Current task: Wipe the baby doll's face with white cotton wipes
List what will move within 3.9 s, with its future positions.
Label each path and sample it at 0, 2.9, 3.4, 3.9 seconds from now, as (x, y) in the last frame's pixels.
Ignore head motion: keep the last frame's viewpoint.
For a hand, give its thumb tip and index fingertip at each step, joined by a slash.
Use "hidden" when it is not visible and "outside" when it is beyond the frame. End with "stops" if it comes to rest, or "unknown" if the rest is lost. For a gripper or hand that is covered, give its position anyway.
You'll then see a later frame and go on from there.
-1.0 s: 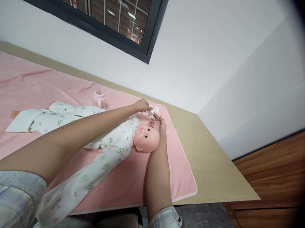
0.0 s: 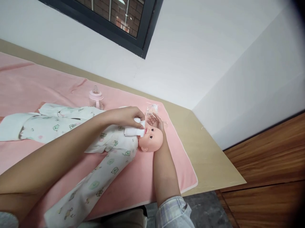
white cotton wipe: (136, 130) (144, 132) (145, 129) (138, 132)
left hand: (143, 127)/(139, 128) (143, 129)/(148, 132) (143, 126)/(148, 128) (142, 129)/(143, 131)

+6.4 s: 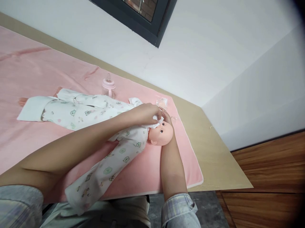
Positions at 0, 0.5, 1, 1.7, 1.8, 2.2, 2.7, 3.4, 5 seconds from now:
white cotton wipe: (155, 124) (154, 123) (149, 115) (152, 110) (152, 109) (151, 111) (166, 114) (169, 116) (162, 103)
left hand: (154, 121)/(158, 123) (154, 119)/(158, 121) (152, 111)/(155, 111) (151, 110)/(155, 102) (151, 110)/(155, 100) (147, 100)/(155, 90) (147, 94)/(150, 88) (143, 89)/(143, 89) (107, 92)/(109, 81)

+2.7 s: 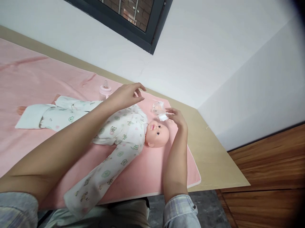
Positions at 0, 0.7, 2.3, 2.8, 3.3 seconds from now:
white cotton wipe: (163, 117) (166, 118) (159, 107) stops
pink baby bottle: (106, 91) (106, 91) (106, 93) (108, 89) (141, 94)
clear bottle cap: hidden hidden (170, 120) (170, 120) (174, 100)
left hand: (142, 98)/(145, 93) (139, 94)/(139, 94) (104, 98)/(106, 87) (112, 94)/(110, 84) (140, 101)/(144, 86)
right hand: (167, 116)/(165, 111) (168, 116)/(167, 112) (169, 122)/(174, 117) (169, 120)/(175, 117) (169, 101)/(175, 96)

